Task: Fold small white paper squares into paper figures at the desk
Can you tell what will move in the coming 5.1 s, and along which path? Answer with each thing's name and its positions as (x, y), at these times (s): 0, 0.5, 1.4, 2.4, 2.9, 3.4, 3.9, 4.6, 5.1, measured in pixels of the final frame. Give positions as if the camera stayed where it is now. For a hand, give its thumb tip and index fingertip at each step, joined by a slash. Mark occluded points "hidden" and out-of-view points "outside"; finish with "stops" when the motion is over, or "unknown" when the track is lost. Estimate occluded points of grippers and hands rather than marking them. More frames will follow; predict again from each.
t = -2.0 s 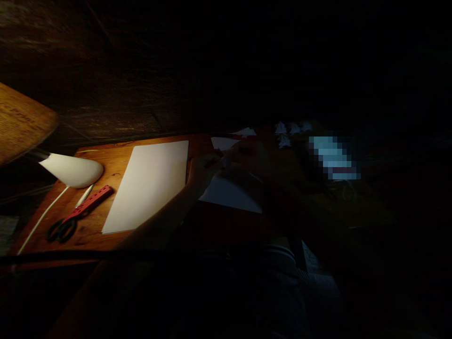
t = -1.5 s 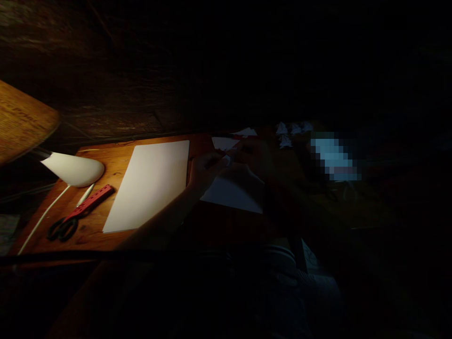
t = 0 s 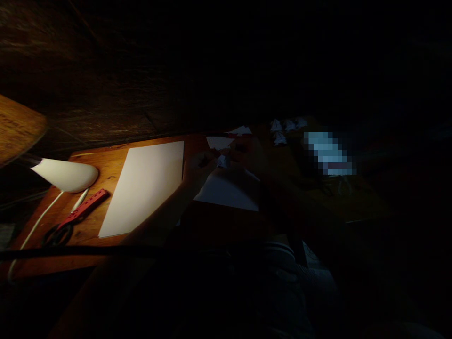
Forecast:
small folded white paper figure: (222, 161) (223, 159) (223, 159) (218, 155) (218, 158) (223, 161) (221, 158) (215, 156) (215, 155)
left hand: (218, 160)/(215, 164) (224, 162)/(216, 168) (223, 159)/(218, 162) (216, 154)/(212, 155) (225, 160)/(219, 160) (224, 165)/(220, 168) (217, 152)/(209, 158) (214, 149)/(207, 161) (216, 154)/(208, 163)
right hand: (217, 149)/(231, 157) (221, 140)/(231, 155) (224, 147)/(231, 152) (217, 162)/(225, 160) (215, 161)/(226, 162) (218, 161)/(225, 165) (214, 166)/(228, 165) (212, 162)/(227, 166) (213, 162)/(226, 163)

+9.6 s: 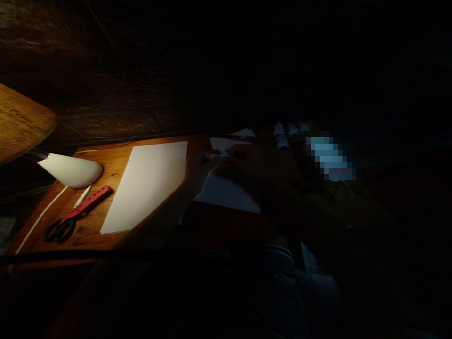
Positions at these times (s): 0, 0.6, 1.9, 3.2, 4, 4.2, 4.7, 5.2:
left hand: (223, 157)/(218, 159) (216, 156)/(210, 162) (214, 152)/(210, 159) (220, 163)/(218, 162) (223, 157)/(220, 159) (221, 157)/(217, 157) (220, 159)/(218, 159) (217, 159)/(222, 157)

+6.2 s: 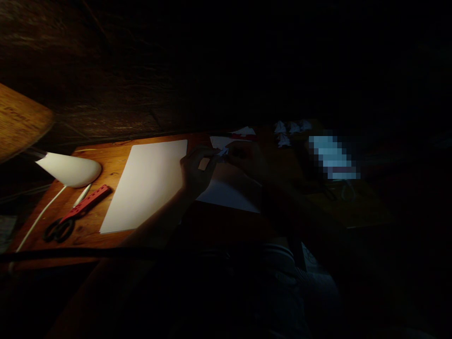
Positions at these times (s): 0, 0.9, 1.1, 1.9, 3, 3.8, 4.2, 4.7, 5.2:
left hand: (219, 154)/(219, 155) (219, 152)/(218, 152) (220, 154)/(219, 154) (218, 158)/(221, 155) (219, 156)/(217, 159) (217, 156)/(219, 158) (219, 156)/(219, 159) (219, 157)/(218, 160) (216, 150)/(210, 143)
right hand: (219, 157)/(223, 158) (217, 156)/(223, 158) (217, 155)/(224, 159) (221, 157)/(222, 158) (219, 156)/(219, 157) (222, 158)/(220, 159) (221, 157)/(221, 161) (220, 155)/(221, 158) (222, 146)/(224, 160)

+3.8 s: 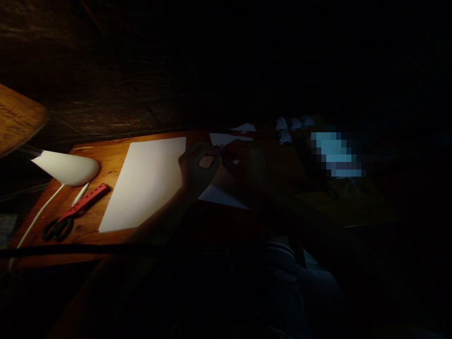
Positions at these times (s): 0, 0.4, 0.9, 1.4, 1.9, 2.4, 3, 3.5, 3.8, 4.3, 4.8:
left hand: (217, 154)/(218, 156) (218, 154)/(218, 156) (219, 154)/(218, 157) (216, 147)/(209, 140) (213, 144)/(211, 144) (216, 146)/(211, 148) (221, 151)/(212, 150) (214, 145)/(207, 146) (215, 146)/(207, 148) (219, 149)/(206, 150) (217, 149)/(212, 154)
right hand: (222, 155)/(220, 156) (220, 155)/(221, 158) (219, 153)/(220, 156) (222, 143)/(224, 157) (219, 144)/(225, 158) (218, 143)/(226, 157) (218, 145)/(228, 157) (215, 147)/(226, 159) (216, 149)/(226, 158) (220, 152)/(225, 160) (215, 152)/(223, 159)

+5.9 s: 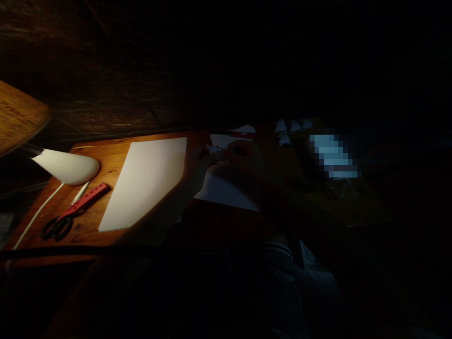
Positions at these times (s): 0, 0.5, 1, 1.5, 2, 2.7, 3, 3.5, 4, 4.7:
small folded white paper figure: (215, 151) (219, 155) (218, 155) (217, 161) (218, 154) (221, 156) (218, 156) (219, 158) (218, 157) (222, 159)

